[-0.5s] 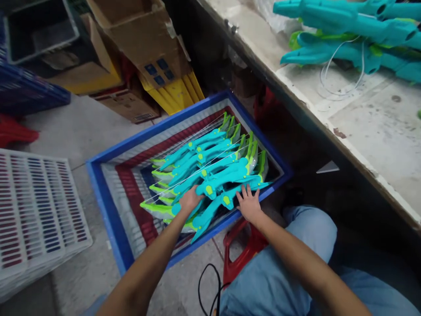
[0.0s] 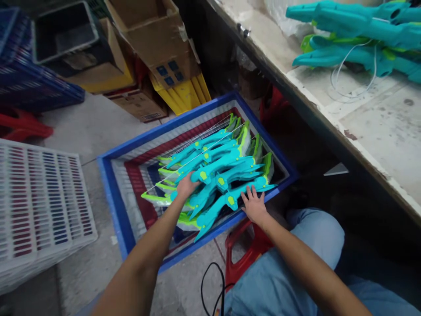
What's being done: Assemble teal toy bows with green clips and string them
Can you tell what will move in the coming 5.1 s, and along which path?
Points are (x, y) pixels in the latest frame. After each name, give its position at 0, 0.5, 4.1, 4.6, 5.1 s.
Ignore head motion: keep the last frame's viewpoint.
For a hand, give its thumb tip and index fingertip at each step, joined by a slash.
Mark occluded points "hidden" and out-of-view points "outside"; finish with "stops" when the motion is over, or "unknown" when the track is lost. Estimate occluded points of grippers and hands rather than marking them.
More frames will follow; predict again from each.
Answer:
left hand: (201, 181)/(194, 172) (206, 179)/(204, 169) unknown

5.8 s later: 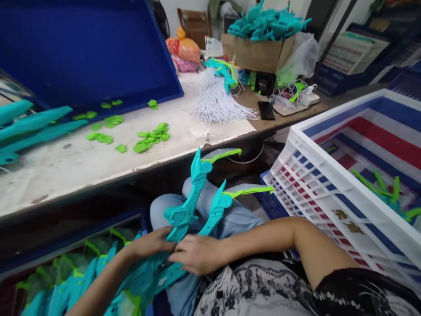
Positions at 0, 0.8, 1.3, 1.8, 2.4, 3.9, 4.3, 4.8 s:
teal toy bow with green tips: (178, 219) (188, 197) (190, 196) (193, 192) stops
teal toy bow with green tips: (187, 257) (194, 245) (195, 237) stops
small green clip: hidden hidden (133, 146) (184, 145) (192, 189) stops
small green clip: hidden hidden hidden hidden hidden hidden (161, 134) (183, 126)
left hand: (179, 247)/(182, 243) (178, 221)/(180, 209) (178, 218)/(182, 200) (190, 195)/(184, 184) (188, 182)/(193, 181) (193, 191)/(190, 185) (196, 197)/(194, 189) (195, 196)/(195, 189)
right hand: (177, 272)/(172, 261) (200, 238)/(196, 230) (130, 150)/(134, 143) (183, 147)/(182, 145) (193, 195)/(190, 190) (166, 143)/(165, 144) (162, 137)/(161, 136) (189, 130)/(180, 131)

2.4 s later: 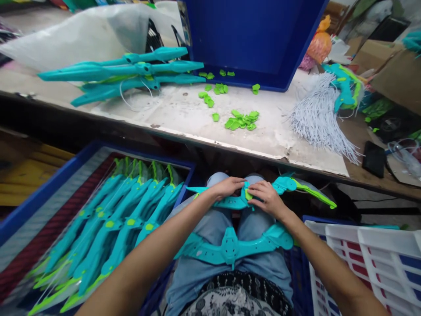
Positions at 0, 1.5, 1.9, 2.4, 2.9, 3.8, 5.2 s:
small green clip: hidden hidden (253, 126) (276, 130) (276, 130) (263, 151) (253, 196)
left hand: (247, 184)/(249, 183) (246, 195)/(247, 187) (245, 202)/(248, 193) (246, 201)/(248, 193) (238, 207)/(248, 191) (251, 190)/(251, 188) (254, 188)/(250, 191)
right hand: (247, 201)/(245, 193) (253, 138)/(251, 137) (251, 128)/(250, 126) (277, 136)/(268, 132) (276, 133)/(274, 130) (270, 169)/(266, 170) (253, 202)/(250, 198)

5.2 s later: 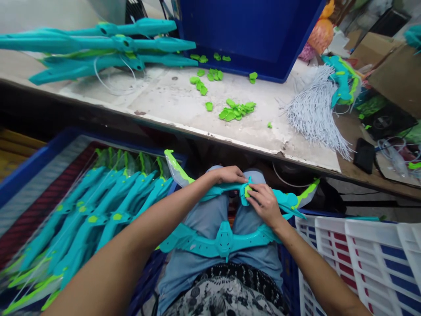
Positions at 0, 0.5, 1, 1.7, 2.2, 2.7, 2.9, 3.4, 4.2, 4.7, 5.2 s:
teal toy bow with green tips: (225, 241) (225, 241) (225, 241) (225, 241) (225, 241) (225, 241) (225, 241) (235, 228) (231, 233) (231, 230) (231, 229)
small green clip: (247, 190) (247, 191) (247, 197) (244, 199) (242, 184) stops
small green clip: hidden hidden hidden hidden hidden (228, 112) (253, 120) (271, 140) (233, 229) stops
left hand: (248, 182)/(244, 185) (247, 184)/(244, 187) (251, 192)/(246, 185) (247, 196)/(246, 186) (235, 200)/(247, 189) (239, 199)/(246, 187) (233, 215)/(237, 203) (236, 220)/(236, 203) (240, 214)/(238, 214) (238, 226)/(238, 218) (234, 234)/(235, 215)
right hand: (247, 197)/(244, 192) (248, 197)/(244, 193) (246, 197)/(250, 185) (265, 144)/(260, 141) (329, 118)/(321, 119) (227, 116)/(226, 118) (253, 122)/(251, 126) (272, 142)/(265, 139) (237, 233)/(232, 228) (232, 228)/(234, 208) (238, 187)/(232, 181)

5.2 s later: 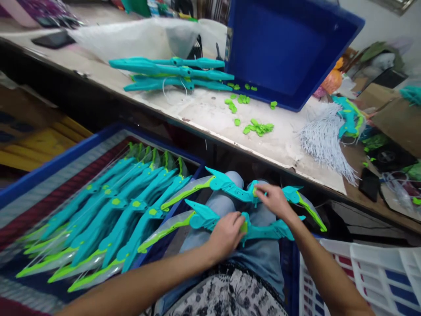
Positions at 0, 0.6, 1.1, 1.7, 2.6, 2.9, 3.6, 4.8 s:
teal toy bow with green tips: (254, 193) (255, 194) (255, 194) (255, 194) (255, 194) (255, 194) (253, 190) (245, 192)
teal toy bow with green tips: (243, 227) (248, 233) (251, 230) (251, 235) (249, 232) (256, 237) (248, 231) (248, 231)
small green clip: (255, 191) (256, 191) (256, 191) (256, 191) (256, 191) (256, 191) (255, 187) (246, 188)
small green clip: hidden (257, 138) (278, 156) (251, 236) (246, 241) (247, 237) (248, 227) (248, 227)
left hand: (244, 235)/(246, 218) (246, 244)/(246, 235) (253, 234)/(243, 229) (253, 226)/(249, 230) (250, 237)/(245, 229) (245, 242)/(251, 233) (252, 201)/(257, 190) (323, 273)/(317, 271)
right hand: (253, 190)/(249, 185) (258, 140)/(254, 139) (277, 156)/(274, 152) (253, 244)/(247, 235) (243, 243)/(250, 224) (258, 235)/(256, 222) (322, 155)/(326, 154) (326, 268)/(323, 269)

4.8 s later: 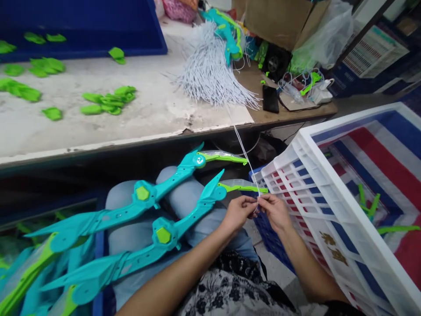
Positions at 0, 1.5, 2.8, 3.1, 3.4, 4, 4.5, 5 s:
teal toy bow with green tips: (143, 197) (143, 197) (143, 197) (143, 197) (143, 197) (143, 197) (140, 194) (135, 192)
teal toy bow with green tips: (164, 239) (164, 239) (164, 239) (164, 239) (170, 235) (179, 222) stops
small green clip: (142, 192) (142, 192) (142, 192) (142, 192) (142, 192) (142, 192) (139, 190) (134, 188)
white elastic string: (249, 162) (250, 167) (203, 251) (205, 236) stops
white elastic string: (242, 147) (243, 150) (248, 154) (250, 147) (252, 139) (248, 138) (246, 142) (155, 191)
right hand: (257, 200)/(259, 200) (268, 195)/(264, 192) (267, 196)/(266, 196) (265, 174)/(265, 174) (251, 160)/(250, 161) (247, 158)/(246, 161) (244, 162)/(243, 163) (245, 170)/(250, 154)

